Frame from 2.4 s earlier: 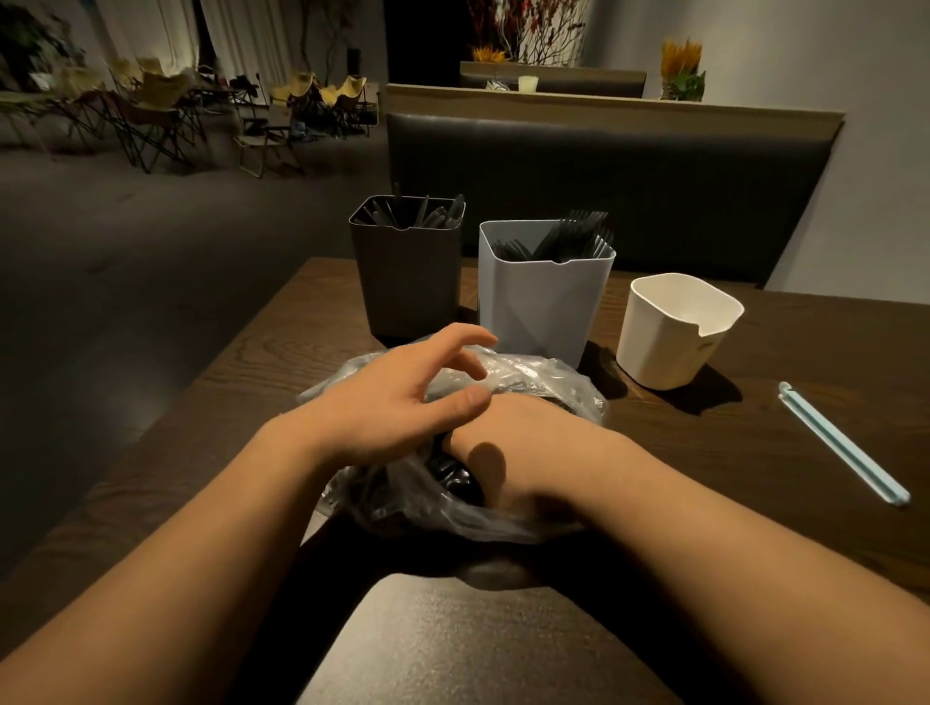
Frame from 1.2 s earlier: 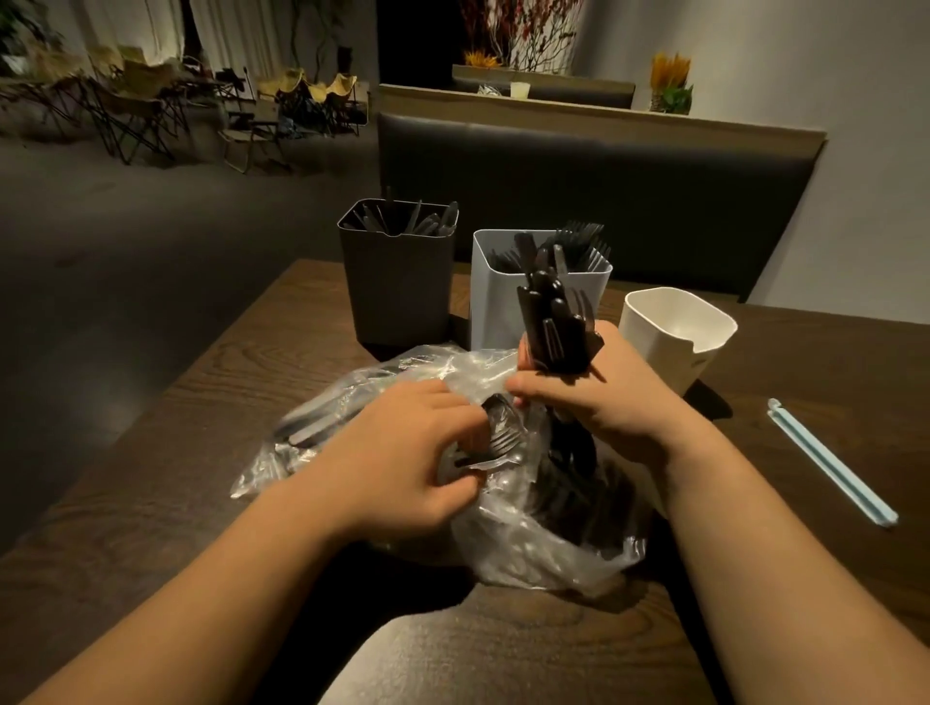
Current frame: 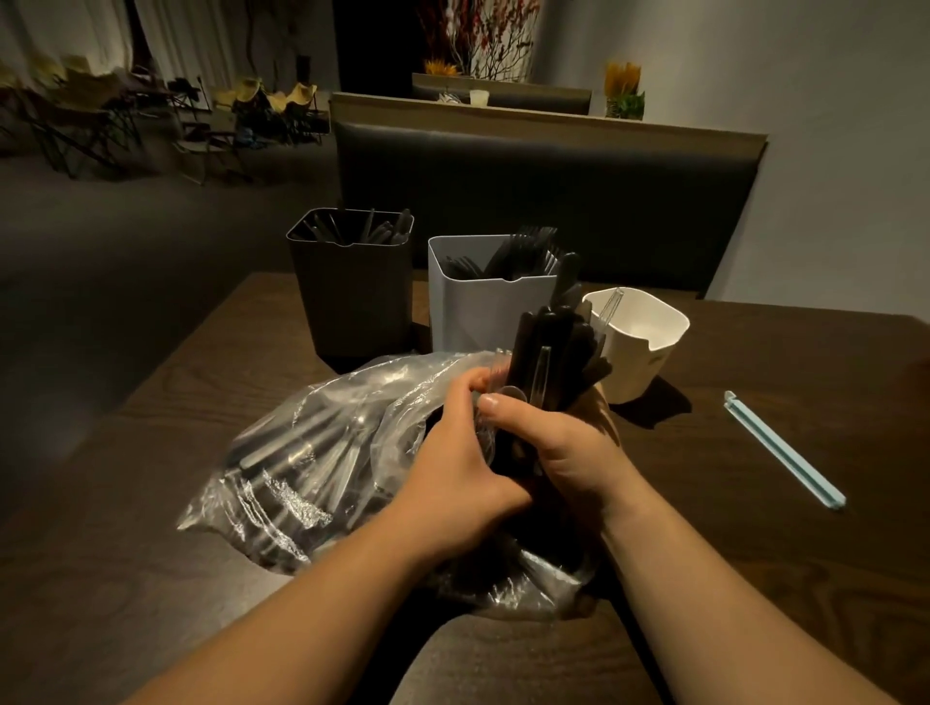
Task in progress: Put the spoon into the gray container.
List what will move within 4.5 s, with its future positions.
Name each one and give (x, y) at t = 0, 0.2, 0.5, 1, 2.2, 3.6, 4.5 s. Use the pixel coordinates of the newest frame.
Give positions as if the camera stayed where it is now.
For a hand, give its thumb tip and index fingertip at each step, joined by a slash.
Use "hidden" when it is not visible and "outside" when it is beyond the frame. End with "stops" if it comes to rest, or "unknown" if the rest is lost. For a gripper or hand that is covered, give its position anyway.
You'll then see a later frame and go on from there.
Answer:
bundle of black plastic cutlery: (541, 400) (535, 392) (518, 384) (512, 375) (455, 365) (423, 365) (450, 365)
clear plastic spoon: (604, 314) (587, 307) (567, 392) (550, 358) (501, 396) (486, 401) (490, 343)
pair of clear plastic spoons: hidden hidden hidden hidden (436, 367) (411, 364) (443, 371)
pair of clear plastic spoons: hidden hidden (479, 384) (471, 377) (404, 350) (372, 364) (403, 358)
left hand: (543, 484)/(514, 371) (549, 484)/(506, 363) (532, 485)/(520, 407) (533, 468)/(523, 408) (508, 431)/(507, 411) (487, 401)/(468, 394) (508, 410)/(474, 391)
right hand: (478, 404)/(473, 379) (478, 403)/(478, 368) (468, 408)/(474, 374) (488, 377)/(464, 417) (524, 444)/(499, 453) (497, 450)/(480, 435) (510, 359)/(502, 334)

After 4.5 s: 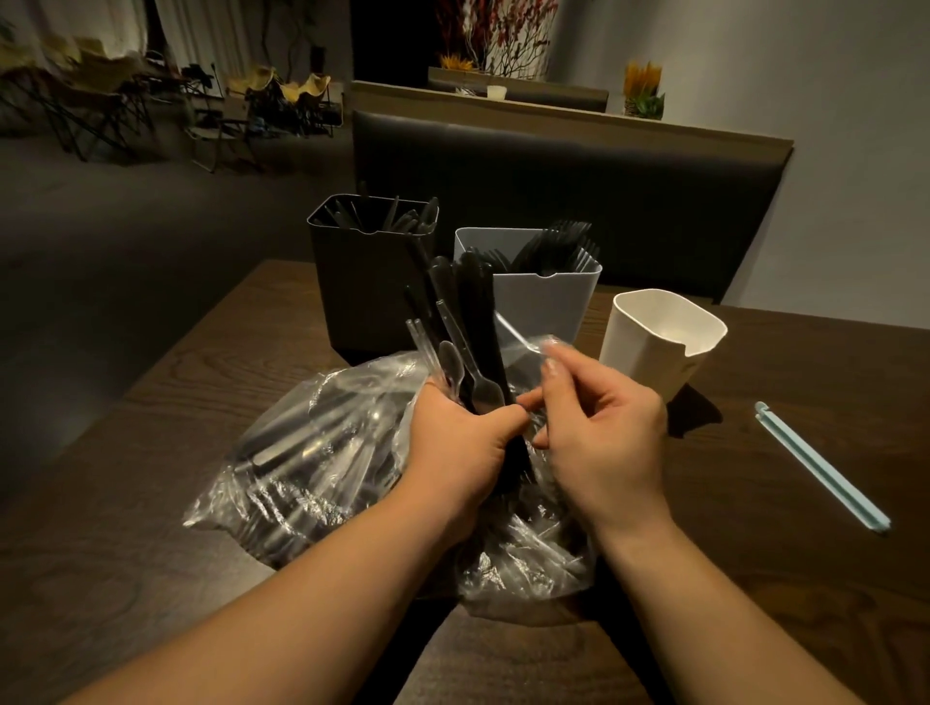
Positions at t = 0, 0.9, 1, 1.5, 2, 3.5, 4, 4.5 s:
bundle of black plastic cutlery: (477, 363) (492, 356) (492, 359) (497, 359) (495, 322) (496, 320) (517, 346) (493, 359)
clear plastic spoon: (526, 342) (707, 293) (688, 306) hidden hidden hidden hidden hidden
pair of clear plastic spoons: (469, 369) (480, 377) (480, 376) (490, 373) (479, 363) (471, 391) (502, 386) (705, 285)
pair of clear plastic spoons: (427, 353) (446, 350) (445, 349) (452, 352) (458, 357) (462, 355) (480, 353) (451, 353)
left hand: (538, 413)/(500, 392) (538, 427)/(520, 388) (538, 426)/(522, 385) (541, 427)/(512, 379) (514, 397)/(509, 382) (514, 390)/(513, 369) (551, 437)/(528, 373) (533, 432)/(517, 386)
right hand: (547, 360)/(540, 332) (736, 256)/(738, 242) (703, 275)/(704, 269) (569, 310)/(571, 319) (477, 397)/(488, 378) (490, 365)/(482, 330) (541, 344)/(536, 320) (732, 251)/(719, 234)

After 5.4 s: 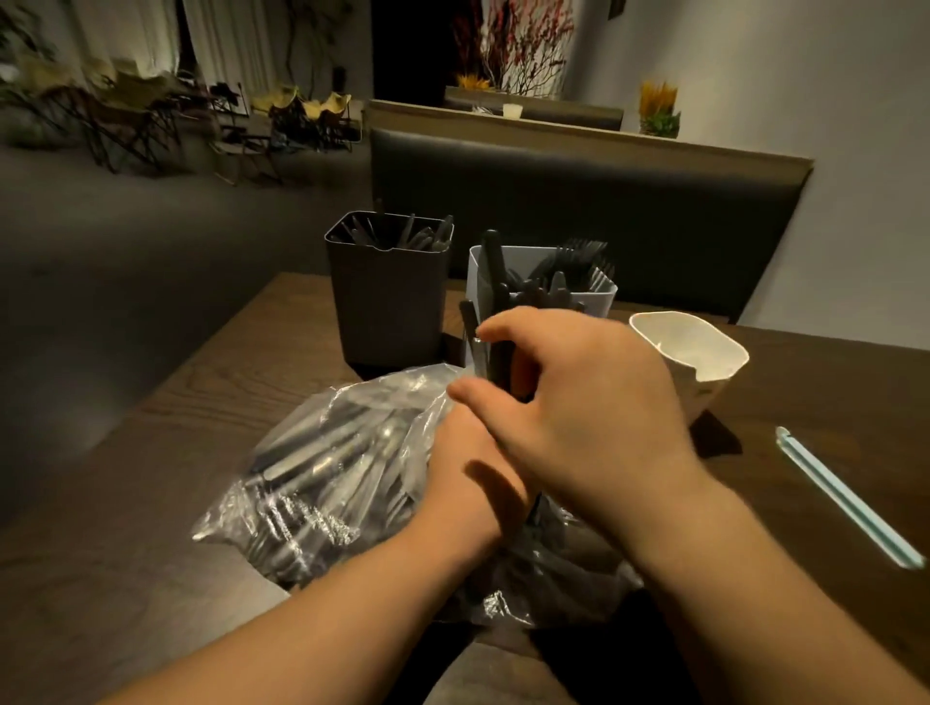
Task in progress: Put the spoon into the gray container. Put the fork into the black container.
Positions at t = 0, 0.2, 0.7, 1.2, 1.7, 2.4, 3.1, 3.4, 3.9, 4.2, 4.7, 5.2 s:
bundle of black plastic cutlery: (509, 313) (516, 308) (503, 357) (494, 359) (493, 371) (499, 375) (496, 370) (499, 371) (497, 364) (488, 365) (428, 341) (368, 319)
pair of clear plastic spoons: (480, 359) (491, 355) (528, 378) (523, 398) (681, 293) (722, 356) hidden hidden hidden hidden hidden hidden
black plastic fork: hidden hidden hidden hidden hidden (525, 336) (532, 331) (543, 316) (560, 321) (564, 321) (554, 289) (454, 157)
black plastic fork: hidden hidden hidden hidden hidden hidden hidden hidden (529, 264) (537, 271) (456, 252) (404, 243)
left hand: (556, 429)/(547, 408) (538, 437)/(540, 403) (543, 443)/(509, 378) (542, 421)/(509, 377) (542, 446)/(526, 400) (557, 449)/(561, 415) (559, 444)/(567, 396) (560, 444)/(575, 390) (545, 408)/(554, 386) (544, 406)/(551, 376) (495, 377)/(499, 362) (437, 344)/(450, 344)
right hand: (445, 379)/(468, 325) (457, 365)/(478, 332) (555, 315)/(557, 296) (512, 408)/(505, 383) (630, 338)/(621, 318) (732, 338)/(719, 332) (667, 312)/(664, 290) (509, 346)/(498, 325) (522, 324)/(497, 311) (519, 323)/(502, 319) (569, 239)/(545, 247) (480, 117)/(501, 67)

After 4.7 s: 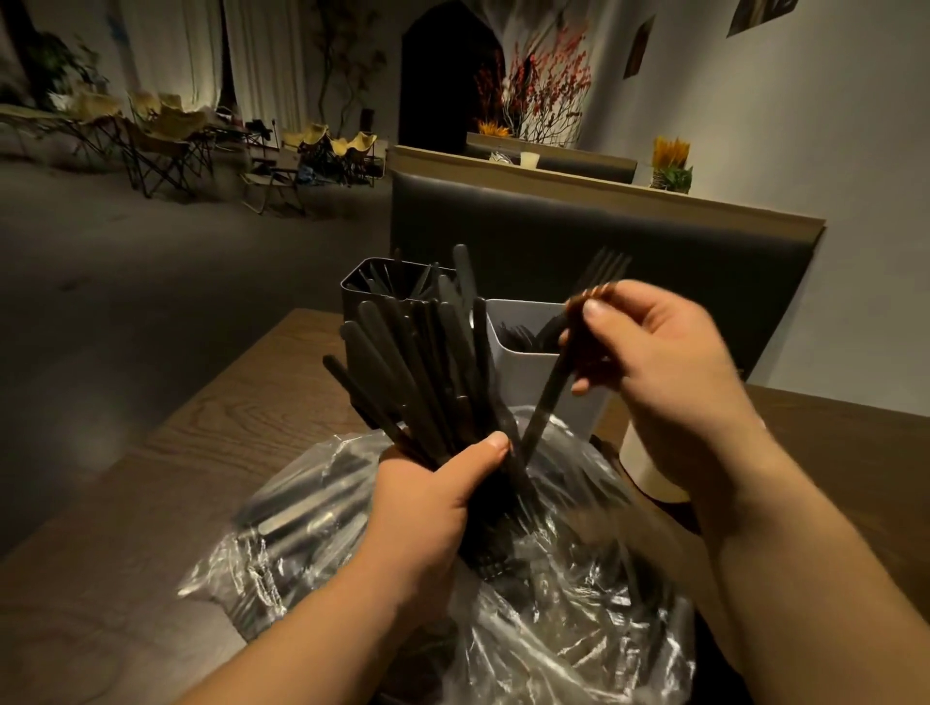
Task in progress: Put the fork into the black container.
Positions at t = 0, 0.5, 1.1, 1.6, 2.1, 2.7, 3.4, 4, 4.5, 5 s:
bundle of black plastic cutlery: (436, 400) (377, 374) (375, 378) (393, 381) (365, 372) (350, 354) (357, 365) (359, 370) (341, 358) (318, 327)
black plastic fork: (567, 356) (473, 218) (434, 294) hidden hidden hidden hidden hidden hidden hidden
black plastic fork: (469, 313) (419, 300) (406, 296) (548, 272) (510, 311) (439, 376) (485, 385) (643, 259) (608, 306) (609, 315)
black plastic fork: hidden hidden hidden hidden hidden hidden (456, 407) (590, 311) (596, 326) (596, 327)
left hand: (503, 442)/(507, 425) (445, 403)/(458, 403) (447, 400)/(462, 401) (473, 410)/(472, 416) (453, 398)/(460, 397) (435, 393)/(440, 364) (441, 390)/(442, 382) (445, 394)/(443, 389) (428, 374)/(418, 364) (393, 347)/(384, 338)
right hand: (584, 307)/(559, 316) (500, 182)/(522, 137) (440, 252)/(431, 257) (528, 338)/(511, 333) (506, 366)/(501, 346) (462, 446)/(467, 449) (488, 433)/(475, 412) (654, 308)/(653, 277) (663, 322)/(623, 306) (647, 288)/(610, 275)

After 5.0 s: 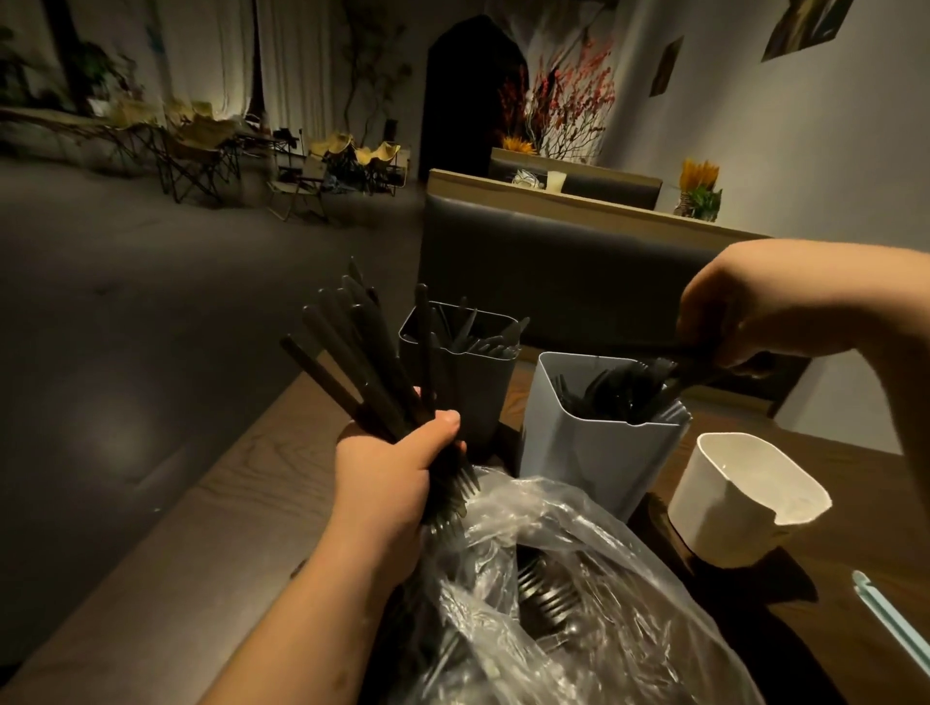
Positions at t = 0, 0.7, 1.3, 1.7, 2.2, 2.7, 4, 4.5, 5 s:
bundle of black plastic cutlery: (385, 390) (386, 408) (381, 407) (380, 406) (373, 407) (371, 404) (368, 401) (366, 402) (360, 406)
black plastic fork: (676, 385) (653, 369) (625, 370) (602, 339) (618, 313) (626, 332) hidden hidden hidden
black plastic fork: (661, 395) (617, 376) (594, 365) (576, 330) (591, 290) (603, 309) (599, 323) hidden hidden
left hand: (458, 411)/(450, 402) (466, 442)/(455, 430) (465, 437)/(451, 429) (463, 438)/(447, 424) (457, 434)/(442, 422) (456, 435)/(445, 427) (452, 433)/(437, 419) (450, 431)/(437, 418) (445, 431)/(432, 419)
right hand: (717, 360)/(679, 345) (668, 323)/(641, 322) (628, 329)/(610, 314) (610, 265)/(592, 241) (645, 223)/(630, 188) (665, 270)/(648, 253) (620, 272)/(612, 250) (569, 335)/(552, 319) (473, 339)/(455, 334)

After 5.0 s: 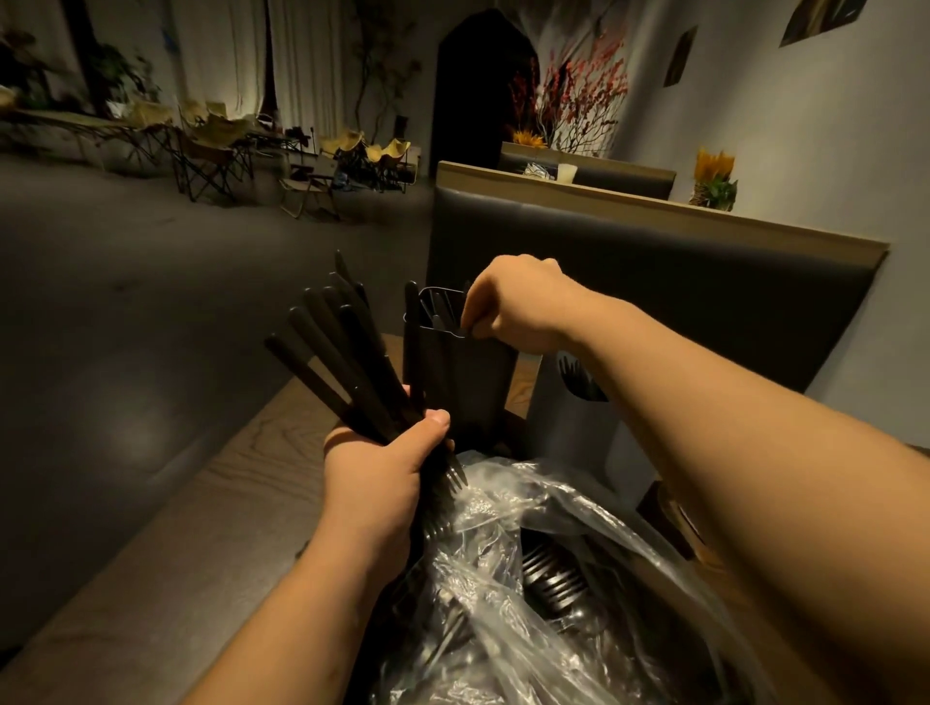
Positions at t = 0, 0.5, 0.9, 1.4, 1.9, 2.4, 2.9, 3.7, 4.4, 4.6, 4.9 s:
bundle of black plastic cutlery: (363, 385) (396, 386) (448, 409) (454, 418) (401, 419) (394, 421) (387, 417) (358, 401) (376, 405) (377, 398) (346, 409)
black plastic fork: (477, 320) (547, 254) (661, 290) (623, 375) hidden hidden hidden hidden hidden hidden hidden
small bunch of black plastic forks: hidden hidden hidden hidden hidden (480, 381) (460, 378) (451, 376) (460, 417) stops
left hand: (449, 411)/(435, 399) (475, 425)/(462, 405) (521, 469)/(502, 432) (522, 465)/(507, 441) (477, 422)/(478, 427) (459, 416)/(453, 399) (468, 426)/(483, 416) (450, 415)/(460, 405) (462, 415)/(477, 421) (461, 415)/(479, 429) (432, 392)/(451, 399)
right hand: (478, 323)/(461, 318) (605, 186)/(600, 172) (735, 179)/(755, 153) (636, 354)/(605, 322) (483, 491)/(495, 480) (515, 431)/(527, 425) (497, 432)/(507, 436) (476, 435)/(475, 426) (502, 457)/(477, 431) (497, 451)/(478, 427) (482, 431)/(486, 398)

